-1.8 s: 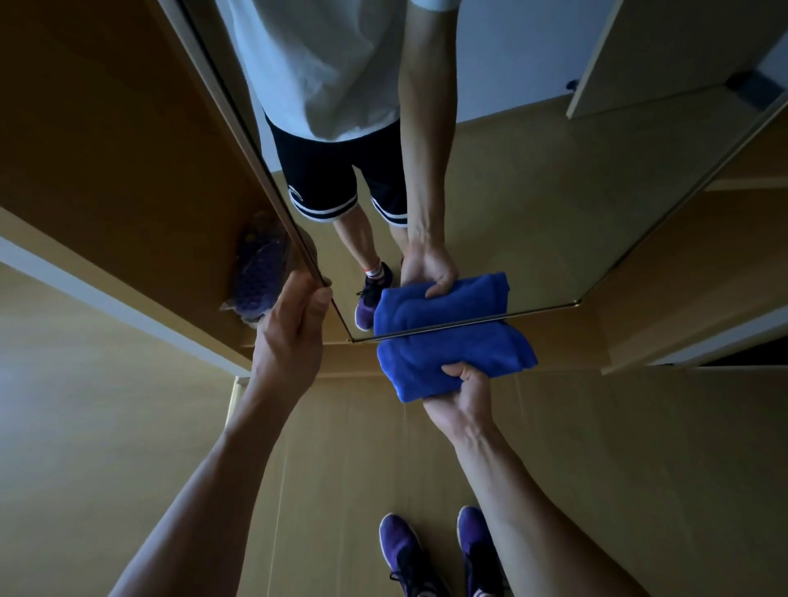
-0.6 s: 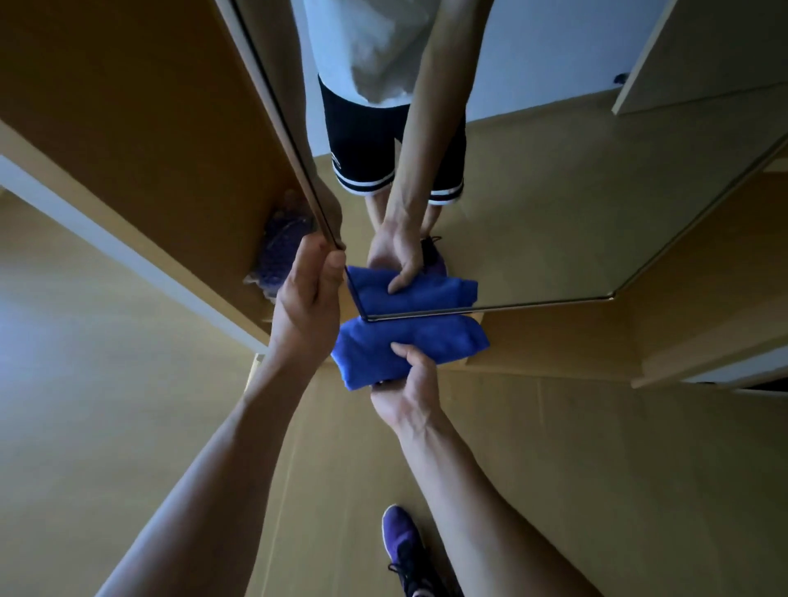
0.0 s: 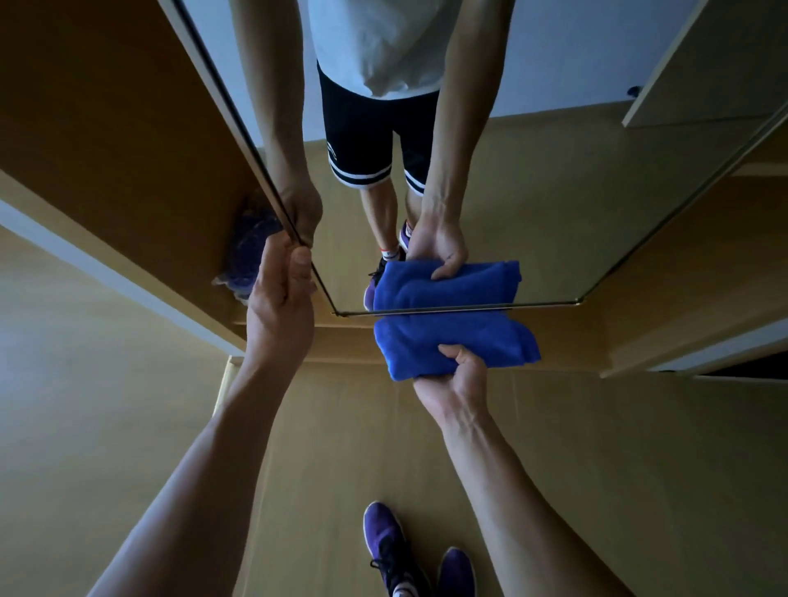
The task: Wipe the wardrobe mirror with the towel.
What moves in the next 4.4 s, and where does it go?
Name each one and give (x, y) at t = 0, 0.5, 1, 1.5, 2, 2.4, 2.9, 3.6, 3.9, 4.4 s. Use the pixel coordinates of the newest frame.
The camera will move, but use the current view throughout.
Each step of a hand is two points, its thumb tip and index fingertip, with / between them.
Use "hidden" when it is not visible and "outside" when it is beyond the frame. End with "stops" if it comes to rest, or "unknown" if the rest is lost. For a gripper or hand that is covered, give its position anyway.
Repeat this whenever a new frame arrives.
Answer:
blue towel: (453, 341) (412, 339) (400, 336) (473, 341) (453, 338) (505, 338) (558, 333) (590, 321) (597, 318) (629, 320)
framed wardrobe mirror door: (474, 129) (462, 126) (471, 121) (468, 131) (459, 127) (461, 123) (446, 124) (442, 138) (441, 130) (453, 115)
left hand: (298, 245)/(305, 261) (291, 242)/(297, 257) (303, 247)/(323, 258) (317, 275)/(323, 252) (355, 302)/(317, 298) (417, 319)/(420, 315) (424, 326)/(428, 306) (445, 332)/(440, 313) (496, 326)/(501, 310) (515, 332)/(511, 311)
right hand: (435, 345)/(438, 314) (399, 344)/(398, 321) (391, 341)/(385, 315) (476, 336)/(465, 308) (461, 334)/(444, 311) (505, 336)/(487, 310) (554, 333)/(550, 304) (578, 328)/(560, 313) (574, 337)/(572, 323) (601, 336)/(604, 321)

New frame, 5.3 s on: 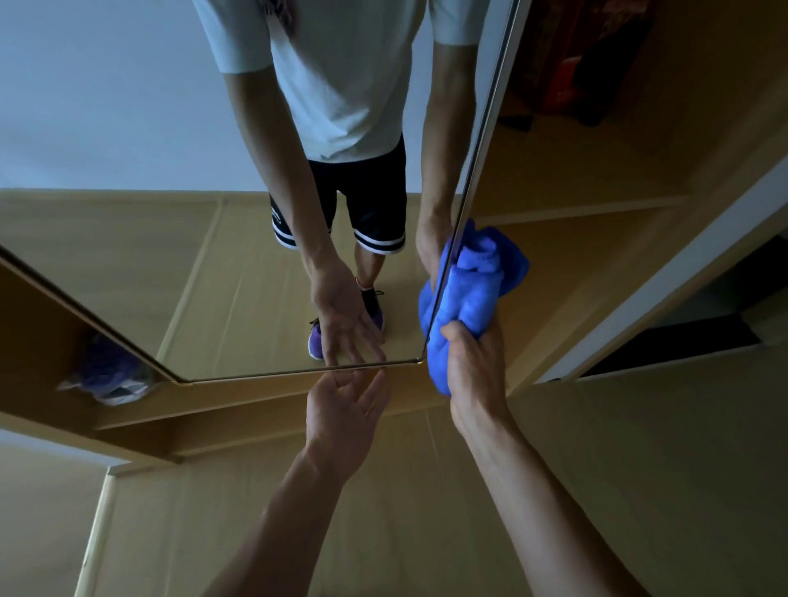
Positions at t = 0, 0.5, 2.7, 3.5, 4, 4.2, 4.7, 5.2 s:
blue towel: (472, 302) (463, 327) hidden hidden hidden hidden hidden hidden
framed wardrobe mirror door: (259, 160) (255, 124) hidden hidden hidden hidden hidden hidden
right hand: (451, 327)/(446, 307) (442, 344)/(440, 328) unknown

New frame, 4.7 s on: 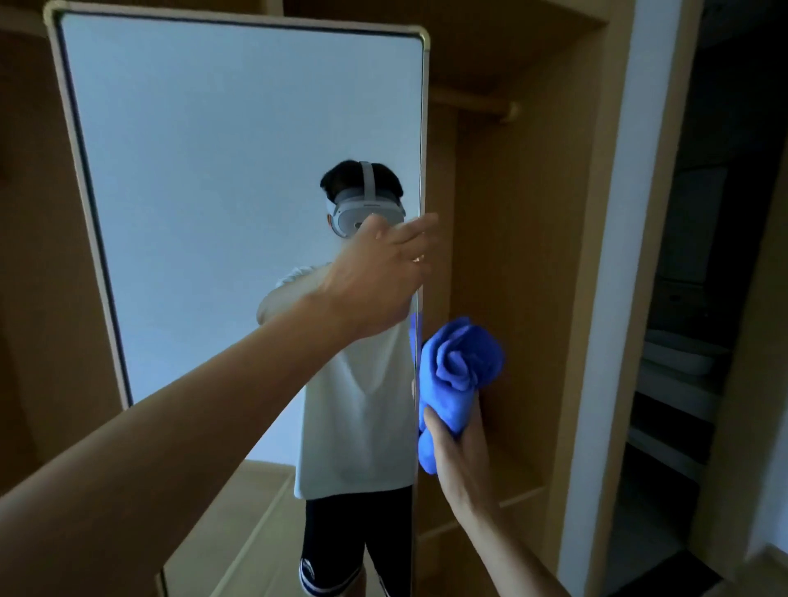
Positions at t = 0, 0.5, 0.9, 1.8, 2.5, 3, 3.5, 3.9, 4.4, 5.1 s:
blue towel: (456, 379) (461, 281) (456, 285) (450, 221) (450, 171) (455, 59) (456, 95) (458, 103) outside (369, 3)
framed wardrobe mirror door: (265, 332) (277, 338) (288, 346) (295, 327) (290, 302) (291, 282) (288, 277) (284, 277) (286, 276) (285, 265)
left hand: (399, 282)/(425, 274) (410, 233)/(428, 210) (392, 228)/(430, 192) (400, 186)/(433, 134) (385, 93)/(409, 22) (382, 60)/(394, 32) (366, 50)/(389, 21) (350, 68)/(371, 20) (355, 67)/(365, 38) (230, 27)/(240, 26)
right hand: (425, 411)/(429, 395) (429, 312)/(438, 296) (430, 318)/(445, 293) (430, 252)/(434, 250) (431, 208)/(437, 217) (433, 100)/(434, 85) (433, 129)/(437, 116) (428, 143)/(435, 121) (434, 15)/(427, 6) (388, 4)/outside

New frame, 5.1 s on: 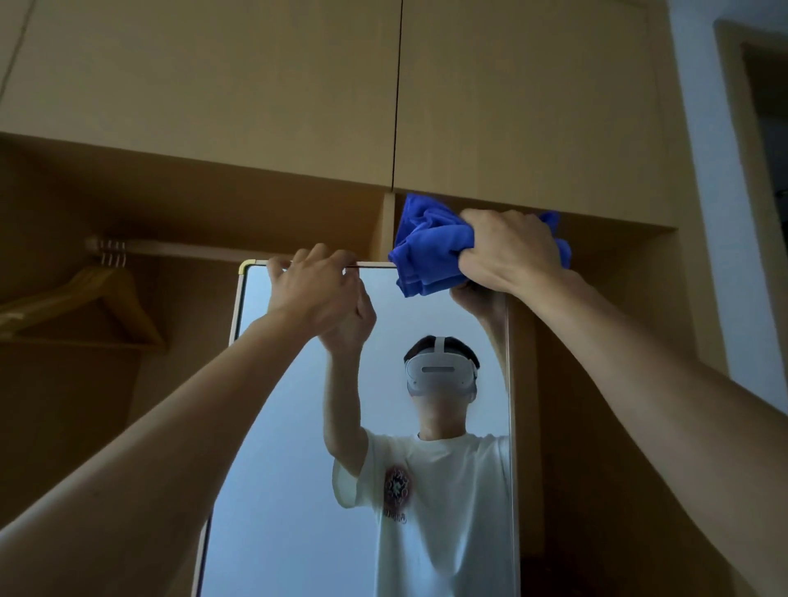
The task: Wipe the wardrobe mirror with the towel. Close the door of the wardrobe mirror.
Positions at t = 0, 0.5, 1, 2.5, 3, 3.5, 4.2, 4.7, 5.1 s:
blue towel: (453, 246) (414, 242) (384, 240) (302, 227) (313, 240) (256, 263) (323, 412) outside outside
framed wardrobe mirror door: (363, 455) (354, 448) (356, 437) (357, 436) (353, 451) (341, 486) (334, 539) stops
left hand: (348, 266)/(355, 261) (298, 254)/(307, 249) (271, 249)/(284, 244) (234, 258)/(249, 236) (233, 278)/(248, 261) (227, 286)/(249, 283) (303, 383)/(269, 331) (362, 575)/(356, 543) outside
right hand: (468, 246)/(472, 243) (416, 246)/(431, 242) (363, 235)/(401, 241) (282, 221)/(319, 230) (310, 240)/(334, 234) (273, 284)/(286, 257) (329, 381)/(326, 391) (370, 539)/(378, 537) outside

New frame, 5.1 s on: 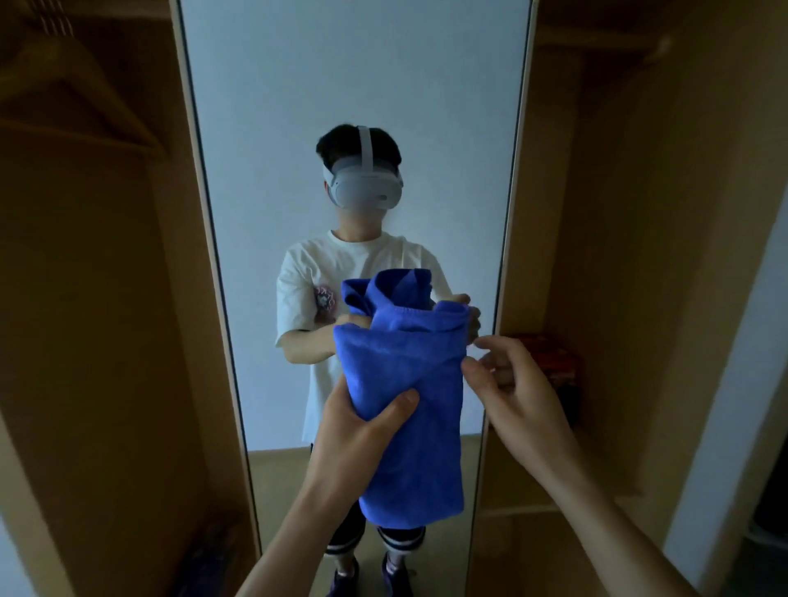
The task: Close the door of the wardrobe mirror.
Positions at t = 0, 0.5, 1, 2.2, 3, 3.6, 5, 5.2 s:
blue towel: (406, 412) (438, 487) (430, 512) (345, 553) (319, 449) (328, 408) (385, 526) (444, 577)
framed wardrobe mirror door: (359, 289) (368, 305) (385, 322) (390, 392) (341, 342) (335, 312) (334, 346) (334, 346)
left hand: (411, 392)/(399, 373) (446, 465)/(421, 443) (432, 486)/(408, 466) (395, 520)/(319, 491) (356, 432)/(310, 416) (357, 394)/(317, 388) (386, 499)/(383, 479) (408, 527)/(452, 549)
right hand: (468, 361)/(471, 339) (475, 407)/(494, 361) (497, 424)/(497, 394) (376, 499)/(395, 485) (350, 424)/(363, 421) (357, 389)/(372, 397) (403, 507)/(407, 505) (453, 524)/(444, 522)

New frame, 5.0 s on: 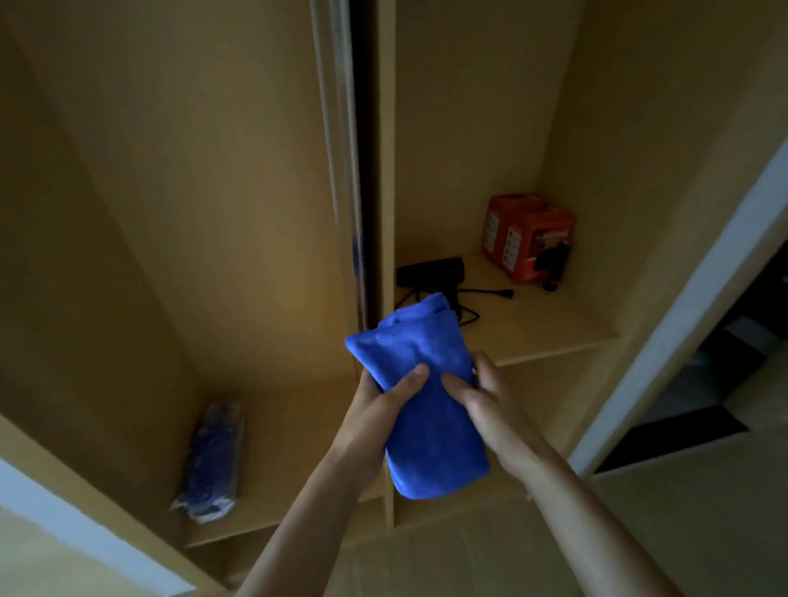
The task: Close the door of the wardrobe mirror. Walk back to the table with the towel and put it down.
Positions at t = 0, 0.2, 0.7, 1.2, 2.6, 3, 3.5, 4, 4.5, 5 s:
blue towel: (422, 394) (488, 433) (531, 455) (579, 477) outside hidden hidden hidden hidden hidden
left hand: (424, 370)/(413, 350) (447, 393)/(490, 408) (501, 408)/(469, 389) (565, 457)/(543, 428) outside unknown
right hand: (439, 375)/(442, 373) (499, 388)/(484, 385) (567, 419)/(561, 403) (597, 463)/(611, 436) unknown

